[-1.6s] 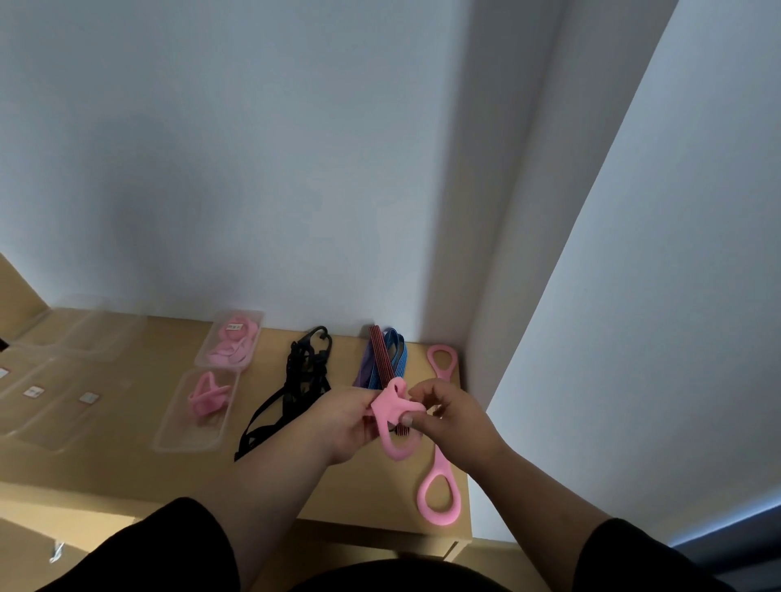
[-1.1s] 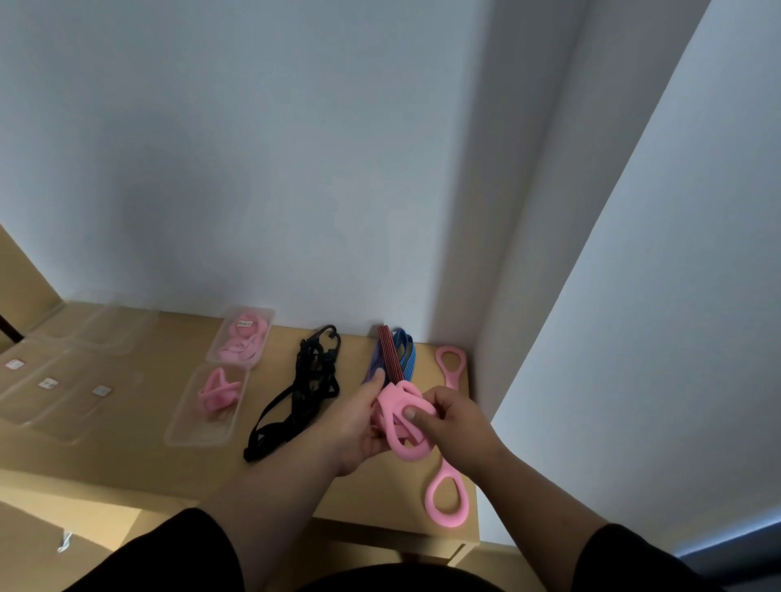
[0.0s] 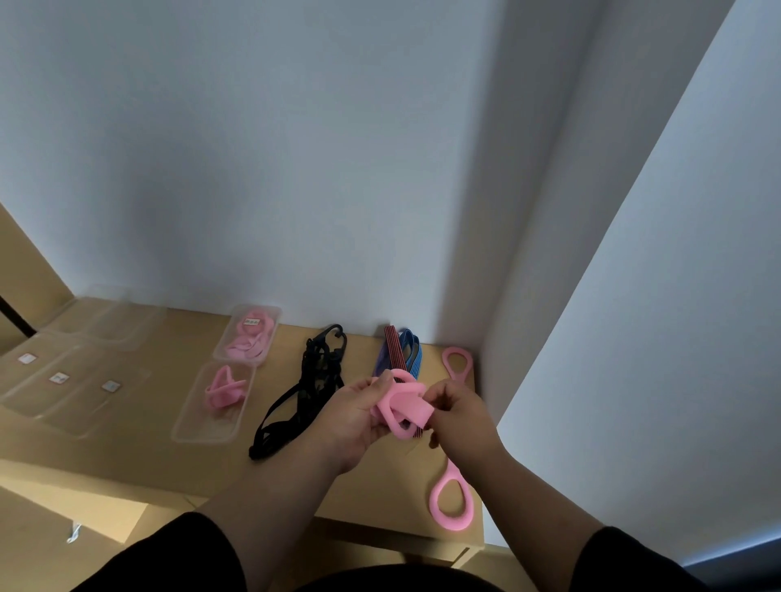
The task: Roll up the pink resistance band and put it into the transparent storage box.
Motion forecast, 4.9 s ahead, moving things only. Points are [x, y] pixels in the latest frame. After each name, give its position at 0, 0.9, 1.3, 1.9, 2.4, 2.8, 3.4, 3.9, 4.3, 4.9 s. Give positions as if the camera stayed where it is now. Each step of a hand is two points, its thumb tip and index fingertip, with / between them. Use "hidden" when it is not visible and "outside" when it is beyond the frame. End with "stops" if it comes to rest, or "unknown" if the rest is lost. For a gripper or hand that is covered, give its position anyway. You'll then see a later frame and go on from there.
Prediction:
pink resistance band: [404, 403] [364, 402] [314, 406] [219, 406] [222, 414] [224, 420] [227, 417] [211, 418] stops
pink resistance band: [453, 468] [453, 468] [453, 468] [453, 468] [453, 468] [453, 468] [453, 468] [453, 468] [453, 468] [454, 422]
left hand: [388, 376]/[398, 382] [364, 412]/[359, 391] [309, 422]/[310, 398] [201, 408]/[205, 398] [195, 412]/[203, 401] [198, 410]/[201, 399] [212, 406]/[226, 370] [261, 407]/[268, 369] [353, 440]/[356, 396] [420, 522]/[415, 500]
right hand: [423, 409]/[422, 406] [376, 407]/[385, 400] [327, 410]/[333, 383] [212, 412]/[221, 399] [208, 411]/[221, 399] [211, 412]/[228, 396] [206, 416]/[238, 373] [259, 418]/[286, 372] [360, 448]/[376, 403] [447, 541]/[448, 510]

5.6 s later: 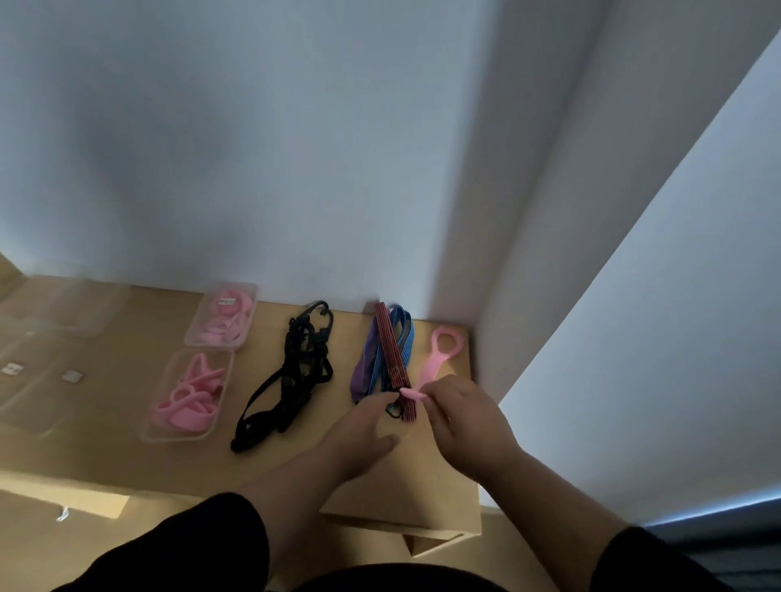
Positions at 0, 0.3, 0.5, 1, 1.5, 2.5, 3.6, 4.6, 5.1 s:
pink resistance band: [430, 370] [392, 363] [363, 366] [218, 389] [99, 447] [50, 465] [98, 487] [110, 496] [115, 486]
left hand: [400, 437]/[399, 392] [399, 377]/[403, 367] [359, 360]/[367, 376] [132, 352]/[199, 354] [16, 390]/[58, 383] outside/[15, 457] [23, 506]/[51, 481] outside/[69, 497] outside/[53, 487]
right hand: [423, 398]/[417, 397] [402, 330]/[389, 328] [359, 307]/[343, 308] [190, 384]/[173, 370] [17, 454]/[16, 438] outside [12, 463]/[17, 457] [40, 536]/[27, 537] [4, 520]/[41, 494]

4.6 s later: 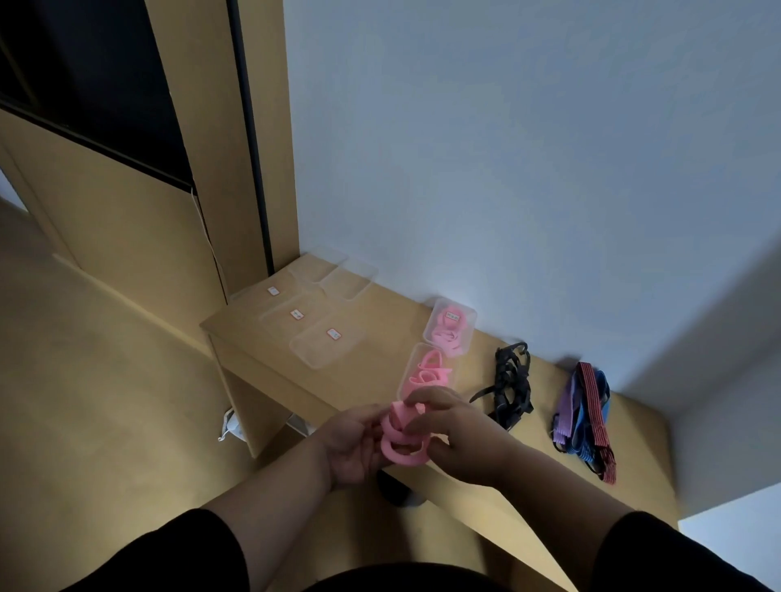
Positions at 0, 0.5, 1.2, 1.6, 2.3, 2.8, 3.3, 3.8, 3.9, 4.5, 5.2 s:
pink resistance band: [405, 433] [406, 427] [388, 443] [400, 428] [439, 354] [437, 358] [424, 379] [429, 370] [429, 366] [428, 371] [416, 373]
left hand: [395, 405]/[417, 421] [395, 415]/[412, 410] [403, 430]/[393, 424] [387, 427]/[397, 405] [436, 354]/[432, 357] [433, 350]/[434, 347] [427, 383]/[419, 369] [425, 359]/[421, 361] [426, 352]/[425, 354] [423, 370]/[430, 359] [333, 353]/[317, 343]
right hand: [425, 439]/[404, 436] [400, 419]/[401, 411] [397, 444]/[396, 432] [419, 419]/[410, 419] [434, 355]/[448, 348] [441, 360]/[444, 348] [429, 378]/[435, 356] [433, 353]/[444, 342] [434, 347]/[440, 338] [430, 384]/[437, 374] [416, 405]/[425, 354]

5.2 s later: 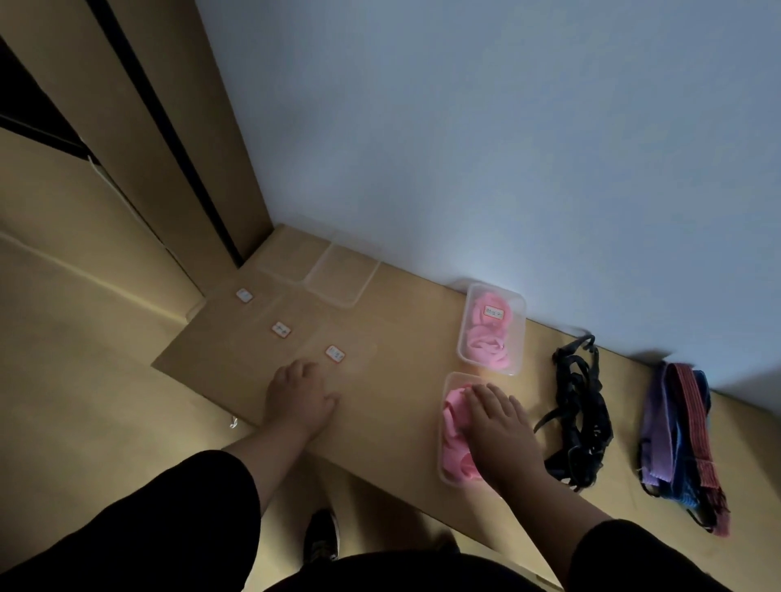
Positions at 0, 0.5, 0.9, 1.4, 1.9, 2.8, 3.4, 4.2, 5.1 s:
pink resistance band: [456, 413] [457, 413] [458, 412] [460, 411] [471, 419] [488, 420] stops
transparent lid with label: [325, 366] [345, 373] [363, 388] [390, 376] [459, 411] [483, 429] [486, 432] [479, 436] [482, 438]
left hand: [338, 392]/[315, 375] [350, 408]/[319, 369] [367, 428]/[330, 365] [374, 389]/[363, 384] [447, 430]/[437, 422] [483, 440]/[458, 409] [497, 453]/[449, 388] [484, 453]/[454, 391] [484, 492]/[466, 426]
right hand: [461, 458]/[466, 382] [460, 459]/[468, 382] [459, 459]/[470, 382] [468, 486]/[481, 409] [479, 412]/[474, 421] [506, 413]/[520, 380] [513, 423]/[528, 404] [473, 414]/[480, 381] [494, 403]/[499, 384]

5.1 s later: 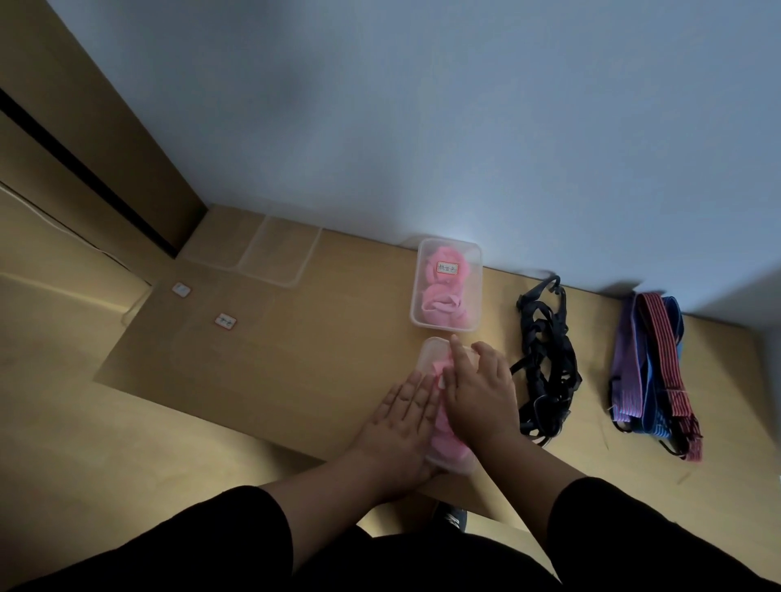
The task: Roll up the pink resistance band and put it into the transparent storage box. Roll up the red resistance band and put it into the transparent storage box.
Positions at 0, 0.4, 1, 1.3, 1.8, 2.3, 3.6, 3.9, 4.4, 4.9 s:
pink resistance band: [441, 381] [441, 381] [441, 381] [442, 381] [445, 382] [370, 368] [383, 268] [389, 261] stops
transparent storage box: [447, 410] [447, 410] [447, 410] [447, 410] [452, 412] [375, 384] [380, 279] [385, 272] stops
transparent lid with label: [445, 402] [448, 401] [450, 405] [451, 406] [451, 404] [372, 377] [382, 275] [386, 268] stops
left hand: [447, 457]/[426, 393] [451, 442]/[427, 383] [469, 460]/[437, 389] [464, 454]/[436, 387] [479, 465]/[436, 387] [391, 429]/[347, 401] [362, 313]/[369, 268] [368, 306]/[373, 261] [273, 282]/[289, 272] [251, 283]/[264, 279]
right hand: [450, 366]/[458, 344] [461, 365]/[467, 349] [457, 377]/[464, 348] [446, 378]/[441, 346] [451, 376]/[446, 345] [387, 421]/[403, 383] [372, 317]/[381, 278] [381, 306]/[388, 269] [315, 299]/[306, 261] [282, 299]/[270, 271]

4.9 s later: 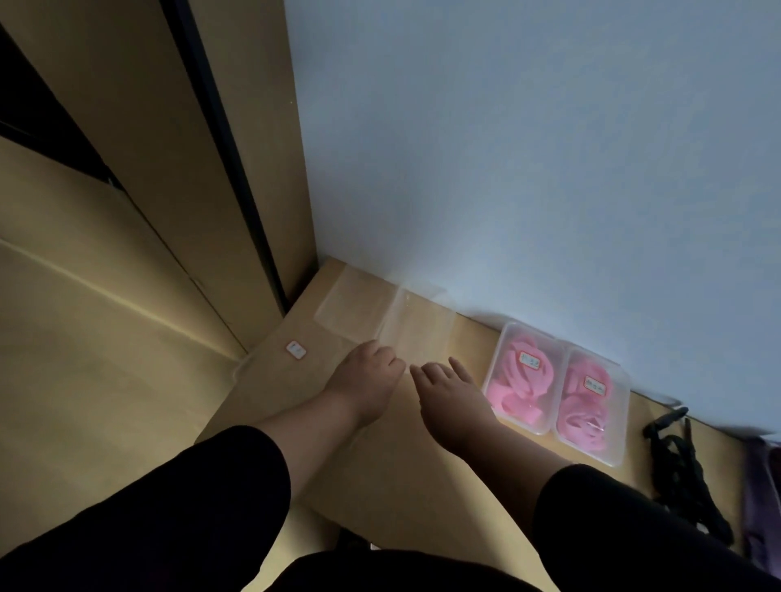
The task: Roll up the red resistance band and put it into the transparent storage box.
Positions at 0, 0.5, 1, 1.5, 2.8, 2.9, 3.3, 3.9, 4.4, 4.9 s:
transparent storage box: [416, 332] [432, 339] [494, 368] [600, 472] [597, 541] stops
left hand: [397, 370]/[404, 364] [397, 382]/[401, 386] [458, 420]/[459, 421] [571, 547]/[583, 546] outside outside outside outside outside outside
right hand: [426, 393]/[412, 357] [452, 409]/[443, 404] [518, 445]/[509, 441] [644, 584]/[620, 558] outside outside outside outside outside outside

